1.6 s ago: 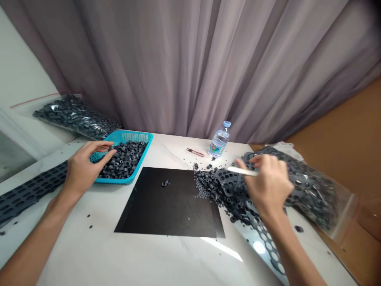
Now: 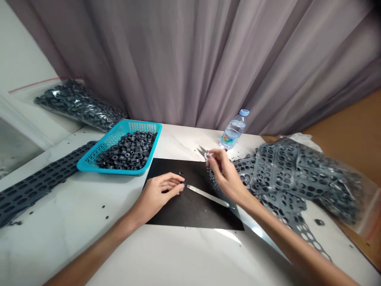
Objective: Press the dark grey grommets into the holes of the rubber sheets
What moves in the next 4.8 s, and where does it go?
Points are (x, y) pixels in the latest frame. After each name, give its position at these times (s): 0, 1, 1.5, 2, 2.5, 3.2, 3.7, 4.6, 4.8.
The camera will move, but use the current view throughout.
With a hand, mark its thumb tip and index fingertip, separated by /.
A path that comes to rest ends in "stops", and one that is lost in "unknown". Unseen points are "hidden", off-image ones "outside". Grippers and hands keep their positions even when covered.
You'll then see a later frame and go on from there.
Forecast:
pink thread snips: (206, 156) (210, 189) (208, 191) (206, 191) (206, 193) (206, 193) (205, 194) stops
dark grey grommet: (182, 184) (193, 192) (193, 192) (193, 192) (195, 195) (196, 197) (194, 195) stops
left hand: (182, 185)/(182, 183) (195, 197)/(197, 187) (193, 192)/(200, 186) (193, 193)/(202, 184) (195, 197)/(203, 186) (195, 198)/(203, 189) (195, 198)/(202, 190) (190, 198)/(200, 189) (189, 197)/(199, 188)
right hand: (210, 153)/(207, 149) (217, 197)/(206, 186) (216, 200)/(205, 185) (216, 200)/(204, 185) (215, 200)/(202, 189) (216, 202)/(203, 189) (215, 202)/(203, 189) (218, 204)/(205, 187) (218, 205)/(204, 189)

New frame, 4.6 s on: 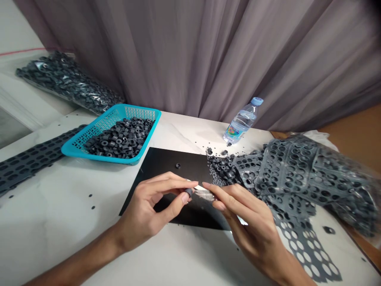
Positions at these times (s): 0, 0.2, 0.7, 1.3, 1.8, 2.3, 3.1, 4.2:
right hand: (220, 204)/(206, 184) (219, 206)/(204, 187) (218, 208)/(207, 188) (218, 205)/(208, 185) (218, 207)/(210, 185) (222, 206)/(213, 187) (217, 199)/(204, 185) (218, 201)/(205, 183)

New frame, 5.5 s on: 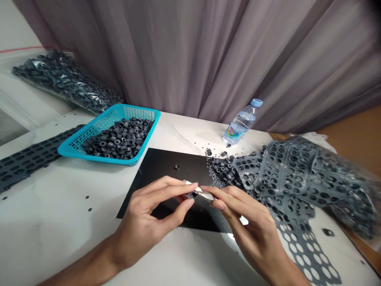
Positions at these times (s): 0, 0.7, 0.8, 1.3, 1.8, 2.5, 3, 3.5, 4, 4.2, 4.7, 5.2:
pink thread snips: (208, 195) (211, 190) (211, 190) (211, 187) (206, 186) (207, 185) (219, 176) (219, 179) (219, 182) (219, 182) (213, 187) (213, 189)
dark grey grommet: (192, 195) (190, 192) (189, 189) (190, 187) hidden hidden hidden hidden hidden hidden hidden hidden
dark grey grommet: (177, 167) (177, 167) (177, 167) (177, 167) (177, 167) (178, 167) (197, 175) (197, 182) (197, 183) (198, 184) (199, 182) (201, 186)
left hand: (187, 202)/(200, 186) (190, 199)/(195, 184) (191, 198)/(194, 184) (191, 195)/(197, 184) (121, 129)/(121, 120) (180, 169)/(182, 164) (197, 179)/(199, 172) (204, 188)/(203, 180) (202, 190)/(197, 180) (202, 190)/(200, 179) (203, 190)/(201, 177) (202, 194)/(204, 180)
right hand: (217, 206)/(204, 188) (221, 200)/(206, 188) (222, 200)/(206, 184) (222, 196)/(208, 181) (214, 192)/(205, 181) (216, 190)/(207, 176) (228, 186)/(218, 172) (227, 188)/(218, 174) (226, 190)/(215, 176) (226, 190)/(215, 180) (224, 195)/(210, 184) (223, 198)/(209, 181)

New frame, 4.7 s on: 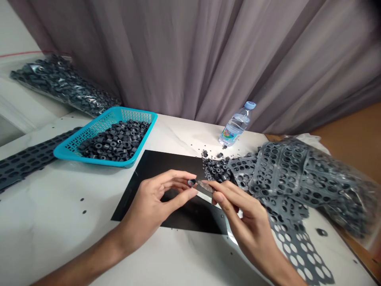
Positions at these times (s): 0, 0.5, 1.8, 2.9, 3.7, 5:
pink thread snips: (206, 188) (206, 189) (206, 190) (206, 190) (207, 193) (241, 164)
dark grey grommet: (192, 183) (193, 186) (195, 188) (195, 190) (194, 191) hidden
left hand: (196, 191)/(195, 178) (195, 194)/(197, 181) (195, 196)/(197, 183) (193, 197)/(200, 185) (192, 197)/(201, 185) (206, 168)/(209, 165)
right hand: (216, 196)/(203, 185) (216, 198)/(202, 181) (215, 199)/(202, 183) (217, 201)/(205, 183) (217, 202)/(204, 184) (251, 171)/(240, 159)

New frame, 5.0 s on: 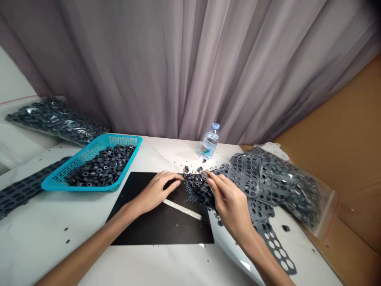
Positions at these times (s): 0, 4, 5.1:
white pen-shaped tool: (182, 209) hidden (179, 199)
pink thread snips: (206, 176) (162, 168) (148, 156)
rubber sheet filled with grommets: (27, 188) hidden (143, 211)
right hand: (212, 181)/(206, 172) (160, 162)/(163, 159) (168, 201)/(173, 206)

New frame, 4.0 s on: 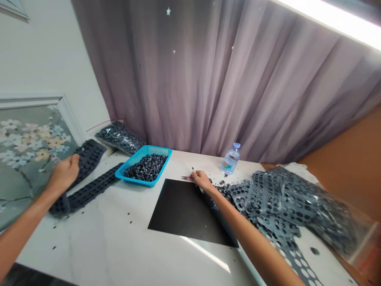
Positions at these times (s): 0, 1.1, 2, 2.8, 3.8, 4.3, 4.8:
white pen-shaped tool: hidden (208, 203) (210, 216) (248, 188) (223, 198) (232, 221) (226, 239)
pink thread snips: (189, 178) (179, 166) stops
rubber sheet filled with grommets: hidden (183, 206) (183, 205) (187, 199) stops
right hand: (189, 173)/(190, 170) (201, 203)/(203, 209) (208, 224)/(210, 224) (245, 186)/(248, 182) (224, 195)/(218, 184) (212, 205)/(205, 206) (203, 225)/(202, 226)

